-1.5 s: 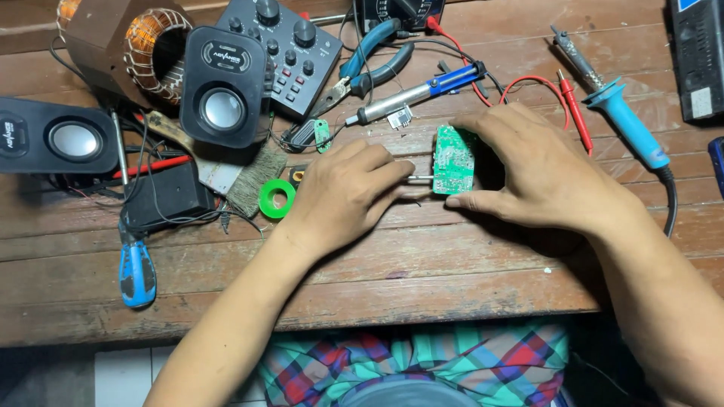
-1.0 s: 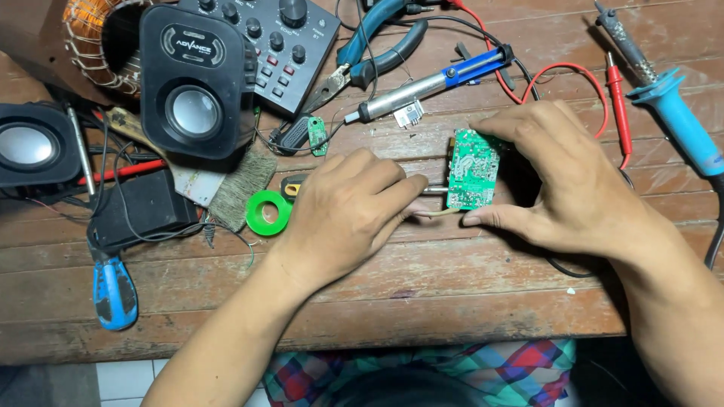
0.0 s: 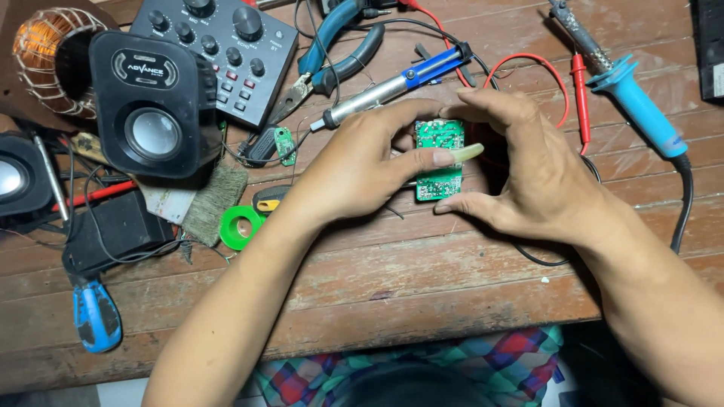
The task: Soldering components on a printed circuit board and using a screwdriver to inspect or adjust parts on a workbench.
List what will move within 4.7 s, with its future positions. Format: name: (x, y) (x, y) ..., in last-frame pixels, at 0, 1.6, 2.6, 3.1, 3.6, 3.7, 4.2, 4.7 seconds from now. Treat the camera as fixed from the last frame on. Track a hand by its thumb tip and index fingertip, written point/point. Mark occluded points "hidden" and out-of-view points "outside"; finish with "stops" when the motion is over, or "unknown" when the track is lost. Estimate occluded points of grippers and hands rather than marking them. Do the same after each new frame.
blue-handled soldering iron: (615, 79) (666, 114) (583, 191) (578, 194) (576, 198) stops
left hand: (451, 158)/(459, 110) (440, 115)/(458, 112) stops
right hand: (439, 212)/(472, 93) (677, 159)/(646, 150) (604, 206)/(605, 176) (594, 202)/(594, 178) (597, 202)/(597, 186) (605, 202)/(597, 186) (608, 211)/(596, 193) (608, 211)/(599, 194)

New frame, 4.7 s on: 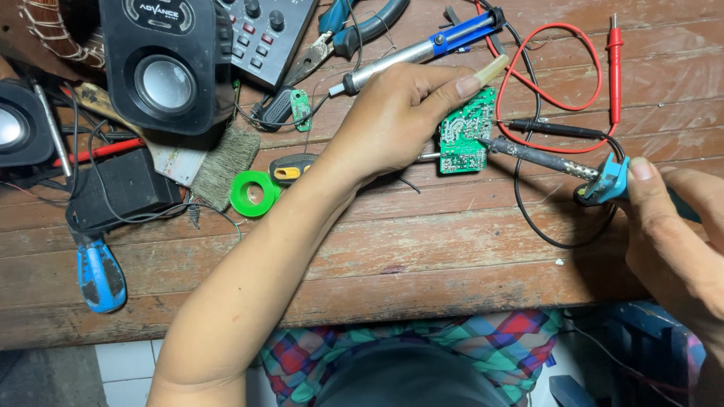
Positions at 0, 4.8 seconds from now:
left hand: (474, 85)/(496, 79) (477, 83)/(462, 120)

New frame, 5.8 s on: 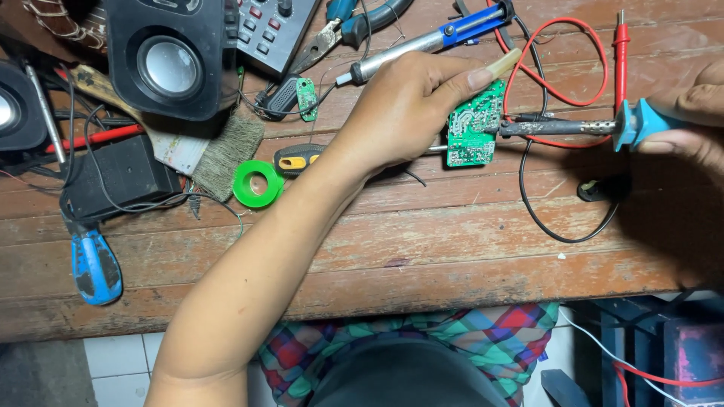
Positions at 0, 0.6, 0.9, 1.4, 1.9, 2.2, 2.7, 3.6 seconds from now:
blue-handled soldering iron: (628, 127) (623, 140) (619, 143) (621, 149) stops
left hand: (487, 74)/(491, 102) (488, 77)/(506, 79) (487, 77)/(507, 76) (487, 79)/(501, 85) (487, 80)/(500, 83) (485, 82)/(500, 83) (485, 81)/(503, 82) (486, 80)/(488, 108)
right hand: (651, 137)/(646, 101) (635, 157)/(641, 124) (635, 167)/(632, 126) (628, 178)/(616, 140) (630, 177)/(625, 140) (633, 174)/(640, 142) (636, 163)/(641, 137) (632, 159)/(644, 148)

